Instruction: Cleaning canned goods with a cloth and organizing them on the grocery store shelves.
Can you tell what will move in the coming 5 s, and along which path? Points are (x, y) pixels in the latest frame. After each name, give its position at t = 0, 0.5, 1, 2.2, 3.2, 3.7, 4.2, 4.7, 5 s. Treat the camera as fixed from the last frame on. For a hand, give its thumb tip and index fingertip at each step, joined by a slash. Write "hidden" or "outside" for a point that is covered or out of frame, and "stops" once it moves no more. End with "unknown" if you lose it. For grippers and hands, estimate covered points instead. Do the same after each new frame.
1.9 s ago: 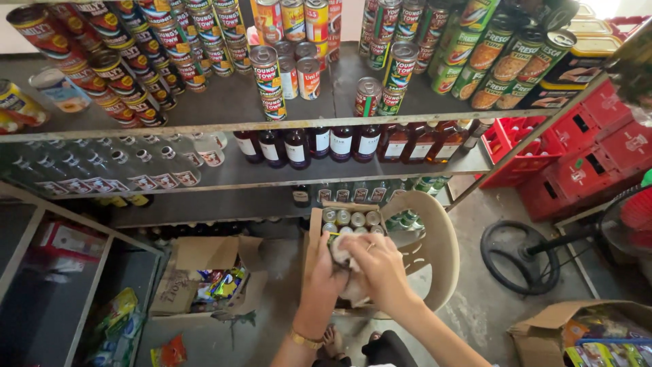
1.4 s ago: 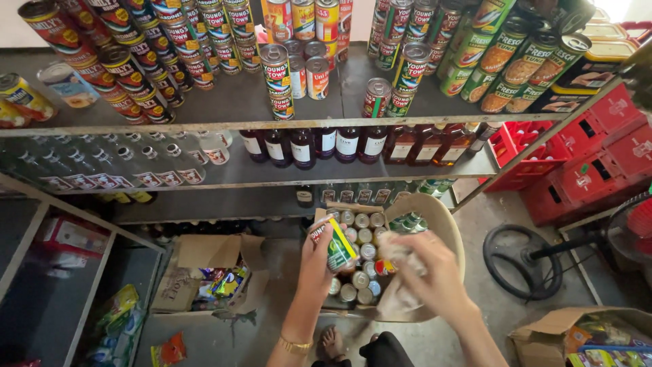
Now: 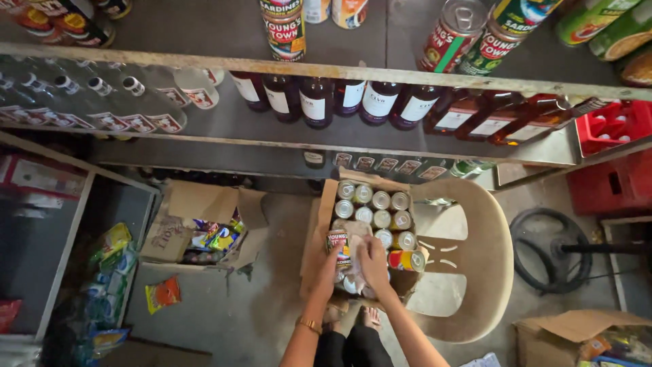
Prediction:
green Young's Town sardine can: (339, 249) (345, 221) (324, 23) outside outside outside outside outside outside
green Young's Town sardine can: (281, 6) (281, 6) (281, 6) outside outside outside outside outside outside
green Young's Town sardine can: (286, 39) (286, 39) (286, 39) (286, 39) (271, 38) (240, 21) outside outside outside
left hand: (340, 243)/(342, 241) (347, 226)/(345, 213) (312, 94)/(286, 48) outside (255, 47)/(230, 13) (218, 28)/outside outside outside outside
right hand: (361, 245)/(367, 237) (357, 240)/(354, 230) (324, 91)/(340, 41) outside (277, 55)/(280, 35) (250, 40)/(256, 29) (206, 2)/outside outside outside

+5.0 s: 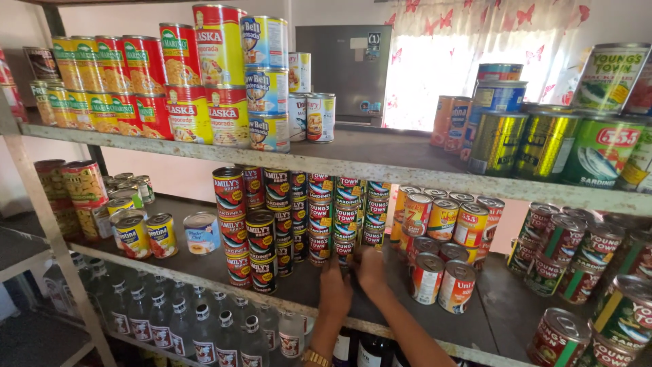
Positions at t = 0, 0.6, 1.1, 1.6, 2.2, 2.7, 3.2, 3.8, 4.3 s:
green Young's Town sardine can: (349, 190) (345, 211) stops
green Young's Town sardine can: (346, 221) (357, 236) stops
green Young's Town sardine can: (344, 251) (354, 260) stops
green Young's Town sardine can: (627, 313) (627, 313) (627, 313) (639, 317) outside outside outside outside outside
left hand: (348, 274)/(337, 247) (401, 292)/(400, 281) outside/(631, 300) outside/(651, 286) outside outside outside outside outside
right hand: (352, 260)/(354, 254) (407, 295)/(405, 280) (641, 343)/outside outside outside outside outside outside outside

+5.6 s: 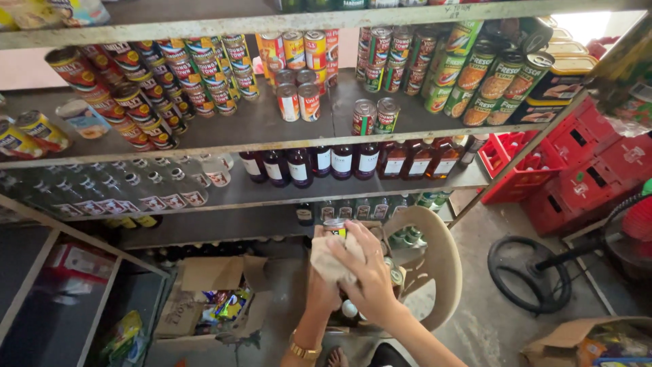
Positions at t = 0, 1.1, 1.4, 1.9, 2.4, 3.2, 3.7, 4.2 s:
beige cleaning cloth: (333, 260) (353, 255) (363, 249) (368, 251) (364, 246) (361, 280) (354, 284) (361, 278)
green Young's Town sardine can: (335, 232) (340, 237) (337, 250) (347, 256) (349, 259) (328, 242) (331, 247) (328, 251)
left hand: (349, 262)/(346, 243) (317, 237)/(340, 226) (311, 231)/(337, 224) (328, 236)/(346, 237) (331, 239)/(341, 232) (308, 232)/(328, 225) (308, 236)/(332, 228) (308, 238)/(324, 232)
right hand: (346, 274)/(331, 242) (351, 265)/(346, 243) (362, 244)/(360, 232) (365, 230)/(365, 216) (359, 238)/(362, 221) (363, 279)/(346, 266) (353, 281)/(337, 268) (365, 272)/(353, 266)

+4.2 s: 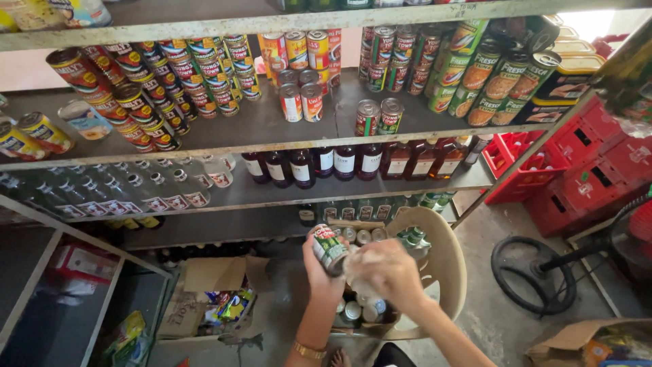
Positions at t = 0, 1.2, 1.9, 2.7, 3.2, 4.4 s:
beige cleaning cloth: (364, 277) (355, 217) (374, 224) (347, 259) (347, 241) (359, 258)
green Young's Town sardine can: (330, 250) (352, 258) (361, 264) (338, 245) (337, 261) (345, 274)
left hand: (309, 237)/(326, 231) (333, 243)/(347, 241) (357, 251)/(357, 244) (312, 235)/(336, 231) (313, 242)/(330, 234) (339, 263)/(344, 260)
right hand: (368, 271)/(355, 265) (362, 224)/(356, 208) (369, 224)/(367, 226) (347, 265)/(363, 226) (339, 250)/(354, 214) (356, 264)/(356, 248)

